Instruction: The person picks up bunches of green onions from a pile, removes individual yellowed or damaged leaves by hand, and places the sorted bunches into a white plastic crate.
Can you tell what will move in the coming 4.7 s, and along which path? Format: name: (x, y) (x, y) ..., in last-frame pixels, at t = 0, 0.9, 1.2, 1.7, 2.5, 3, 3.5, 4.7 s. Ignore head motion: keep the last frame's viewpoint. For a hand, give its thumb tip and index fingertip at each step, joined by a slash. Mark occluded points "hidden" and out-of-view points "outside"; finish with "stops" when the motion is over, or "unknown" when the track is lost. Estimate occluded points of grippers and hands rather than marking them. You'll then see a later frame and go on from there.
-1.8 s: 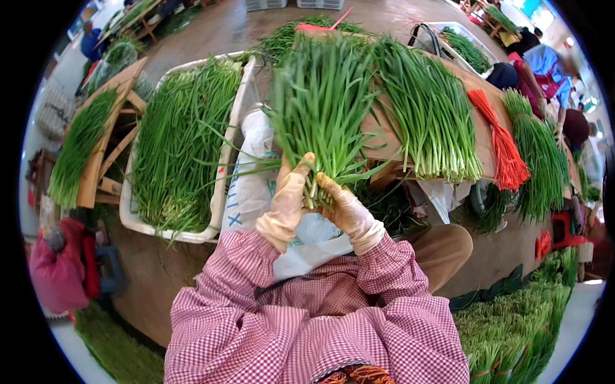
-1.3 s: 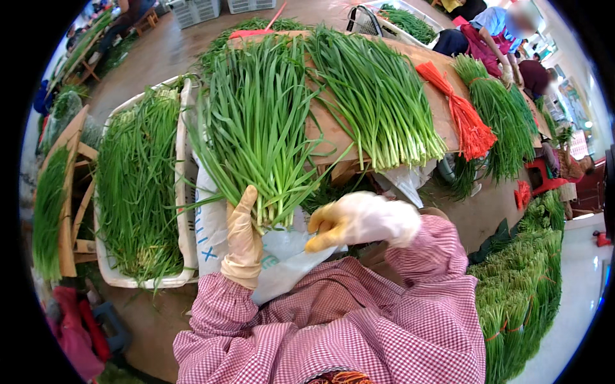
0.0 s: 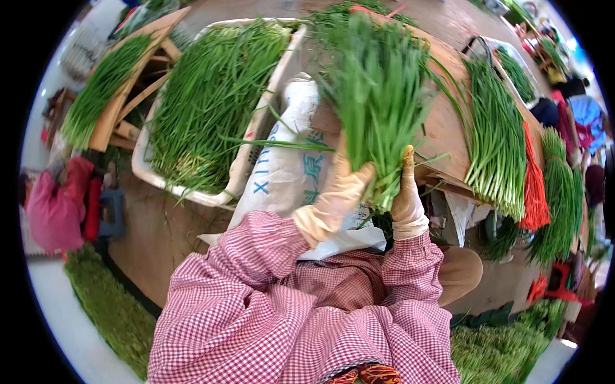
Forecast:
large bunch of green onions: (378, 110) (395, 138) (397, 137) (396, 134) (400, 137) (395, 146) (390, 144) (373, 172)
left hand: (372, 163)/(355, 128) (335, 177)/(353, 174) (358, 185)/(366, 180) (369, 196)/(366, 172) (322, 173)/(332, 168) (367, 178)/(372, 175) (362, 193)/(362, 182) (379, 141)/(386, 151)
right hand: (409, 155)/(380, 149) (408, 197)/(392, 184) (411, 200)/(394, 185) (419, 202)/(391, 185) (423, 198)/(384, 184) (386, 210)/(368, 199) (415, 188)/(388, 180) (398, 157)/(382, 151)

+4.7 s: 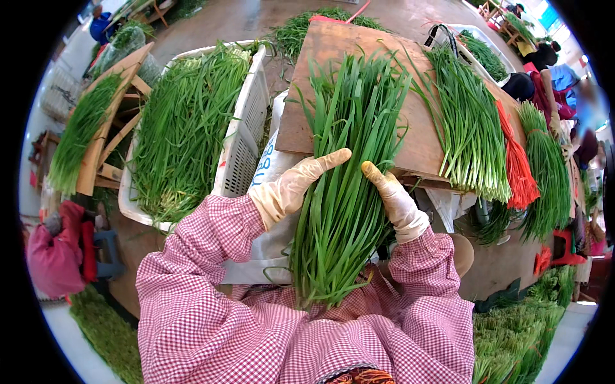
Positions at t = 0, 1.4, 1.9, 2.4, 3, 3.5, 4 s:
large bunch of green onions: (346, 182) (423, 19) (427, 28) (421, 56) (399, 55) (347, 34) (292, 20)
right hand: (368, 164)/(354, 159) outside outside (464, 24)/outside (391, 65)/(398, 32) (370, 137)/(376, 123) (367, 226)/(372, 220)

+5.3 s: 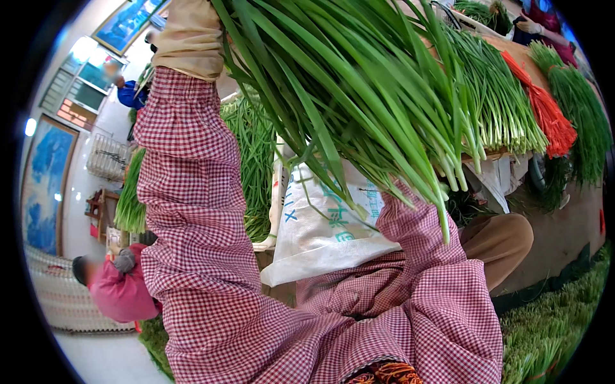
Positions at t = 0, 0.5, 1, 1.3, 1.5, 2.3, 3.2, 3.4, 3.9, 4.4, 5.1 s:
large bunch of green onions: (336, 77) (312, 80) (298, 71) (281, 83) (308, 96) (258, 96) (274, 123) (268, 116) (249, 124) (256, 123) (239, 134)
handful of damaged leaves: hidden hidden hidden hidden hidden hidden (414, 172) (411, 188) (391, 157) (405, 146) (406, 188)
left hand: outside outside (174, 7)/outside (164, 11)/(183, 0) (187, 8)/(204, 0) (136, 46)/(149, 33) (153, 67)/(174, 55) (151, 69)/(170, 57) (135, 92)/(146, 76) (133, 82)/(142, 74) (136, 87)/(148, 76)
right hand: (379, 117)/(353, 110) (385, 178)/(359, 153) (402, 147)/(357, 140) (410, 153)/(357, 157) (437, 203)/(392, 207) (354, 150)/(345, 136) (371, 192)/(359, 179) (428, 190)/(415, 190) (384, 150)/(349, 139) (363, 149)/(345, 137) (429, 183)/(419, 197)

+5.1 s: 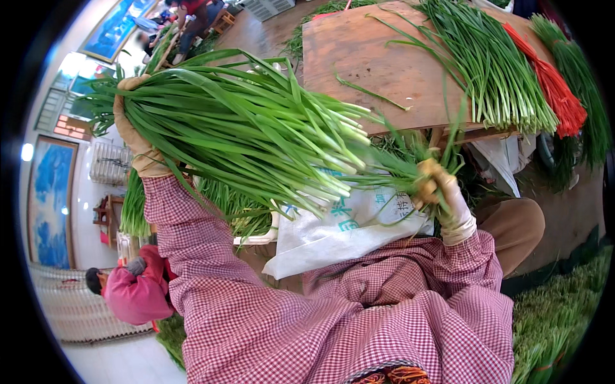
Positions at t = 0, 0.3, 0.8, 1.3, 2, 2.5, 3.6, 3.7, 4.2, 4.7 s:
large bunch of green onions: (235, 125) (232, 131) (234, 131) (247, 117) (248, 120) (240, 116) (236, 117) (237, 115) (237, 118) (246, 100)
handful of damaged leaves: (413, 171) (397, 156) (411, 170) (391, 99) (391, 103) (391, 112) (426, 168) (413, 129) (420, 155) (400, 126)
left hand: (126, 92)/(136, 80) (120, 105)/(120, 104) (120, 107)/(121, 102) (131, 69)/(141, 60) (135, 69)/(158, 47) (128, 69)/(151, 47) (135, 73)/(152, 62) (145, 63)/(162, 51) (127, 67)/(148, 55) (128, 65)/(135, 53)
right hand: (437, 165)/(427, 179) (380, 160)/(362, 149) (393, 179)/(388, 184) (344, 118)/(338, 106) (373, 97)/(353, 101) (366, 121)/(353, 110) (433, 150)/(425, 144) (388, 134)/(384, 122) (420, 149)/(413, 152) (366, 132)/(345, 123)

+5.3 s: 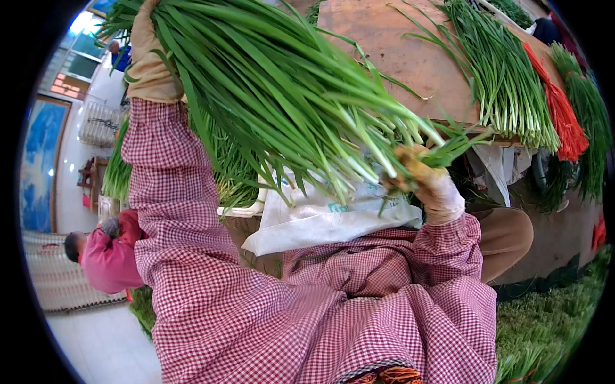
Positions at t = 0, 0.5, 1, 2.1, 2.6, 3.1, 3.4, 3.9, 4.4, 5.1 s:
large bunch of green onions: (269, 82) (261, 44) (273, 18) (287, 9) (284, 24) (259, 24) (268, 31) (277, 35) (267, 47) (270, 49)
right hand: (415, 170)/(394, 158) (383, 112)/(368, 99) (395, 160)/(392, 172) (333, 99)/(349, 81) (372, 118)/(367, 118) (406, 165)/(410, 150) (370, 121)/(350, 116) (352, 130)/(345, 124) (373, 138)/(364, 119) (400, 141)/(387, 153)

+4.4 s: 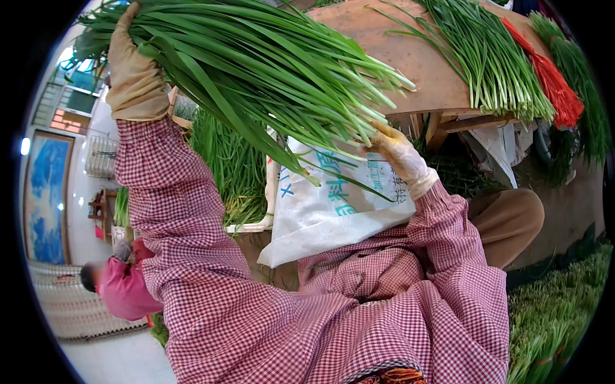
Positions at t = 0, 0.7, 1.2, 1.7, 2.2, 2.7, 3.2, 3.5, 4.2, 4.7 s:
large bunch of green onions: (255, 65) (258, 67) (259, 59) (264, 76) (266, 7) (358, 2) (448, 1) (438, 24) (347, 73) (265, 161)
left hand: (141, 22)/(138, 9) (143, 23)/(142, 12) (162, 20)/(147, 4) (150, 4)/outside outside unknown
right hand: (369, 138)/(358, 122) (396, 137)/(386, 151) (347, 133)/(348, 132) (403, 181)/(408, 184) (282, 101)/outside outside outside outside (421, 9)/(396, 4) (431, 158)/(422, 154)

